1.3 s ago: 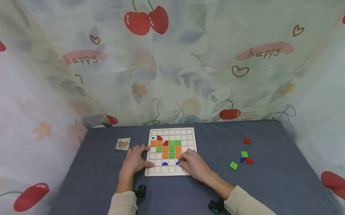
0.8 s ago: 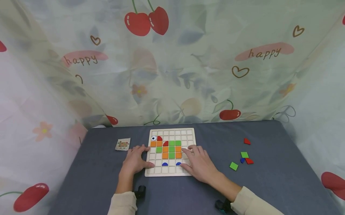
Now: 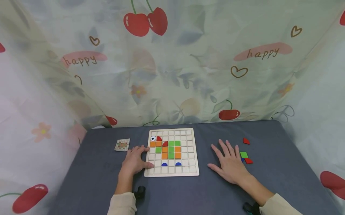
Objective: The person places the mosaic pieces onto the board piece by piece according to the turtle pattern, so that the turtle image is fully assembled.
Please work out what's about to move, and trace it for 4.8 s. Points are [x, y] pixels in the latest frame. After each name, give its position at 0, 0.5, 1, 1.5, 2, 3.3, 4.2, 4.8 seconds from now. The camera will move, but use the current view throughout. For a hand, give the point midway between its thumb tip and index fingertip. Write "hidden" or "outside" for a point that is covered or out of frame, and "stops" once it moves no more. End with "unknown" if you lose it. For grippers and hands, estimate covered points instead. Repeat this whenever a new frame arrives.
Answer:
green square mosaic piece: [233, 166] [233, 166] [234, 163] [221, 159] [199, 154] [185, 149] stops
right hand: [209, 153] [224, 157] [230, 162] [219, 159] [197, 153] [184, 148] [190, 144] [221, 146]

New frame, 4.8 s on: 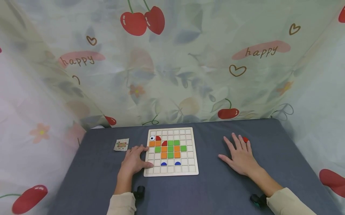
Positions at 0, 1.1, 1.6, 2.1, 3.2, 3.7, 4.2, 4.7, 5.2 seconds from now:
green square mosaic piece: [243, 153] [243, 153] [242, 155] [238, 152] [198, 149] [184, 153] stops
right hand: [220, 145] [239, 151] [239, 153] [237, 151] [196, 147] [184, 151] [183, 152] [184, 149] [198, 142]

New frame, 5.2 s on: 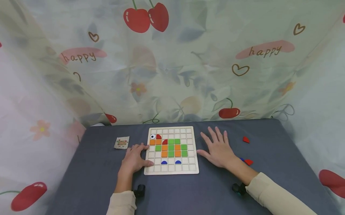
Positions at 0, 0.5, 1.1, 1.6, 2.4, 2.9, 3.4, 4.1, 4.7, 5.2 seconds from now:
red quarter-circle mosaic piece: [246, 140] [246, 140] [246, 140] [237, 139] [202, 137] [187, 138] [183, 140] stops
right hand: [199, 141] [224, 139] [242, 138] [234, 139] [200, 137] [184, 139] [182, 139] [186, 137] [201, 141] [218, 145]

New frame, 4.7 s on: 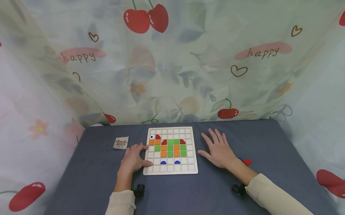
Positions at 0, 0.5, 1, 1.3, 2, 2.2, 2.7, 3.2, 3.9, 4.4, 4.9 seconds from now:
blue semicircle mosaic piece: [239, 159] [239, 159] [239, 159] [239, 159] [222, 153] [216, 149] [194, 145] [189, 145] stops
right hand: [200, 141] [216, 145] [231, 152] [235, 157] [220, 151] [213, 149] [193, 144] [188, 145] [191, 137] [199, 142] [217, 146]

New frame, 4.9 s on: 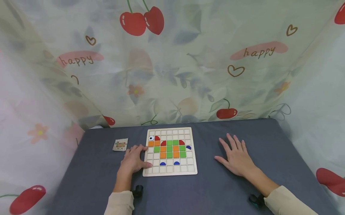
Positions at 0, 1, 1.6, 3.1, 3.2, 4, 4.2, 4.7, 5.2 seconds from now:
red quarter-circle mosaic piece: [246, 161] [247, 160] [240, 156] [171, 151] [166, 151] [155, 153] stops
right hand: [216, 147] [242, 158] [235, 154] [170, 148] [166, 149] [155, 150] [155, 151] [156, 154] [158, 154]

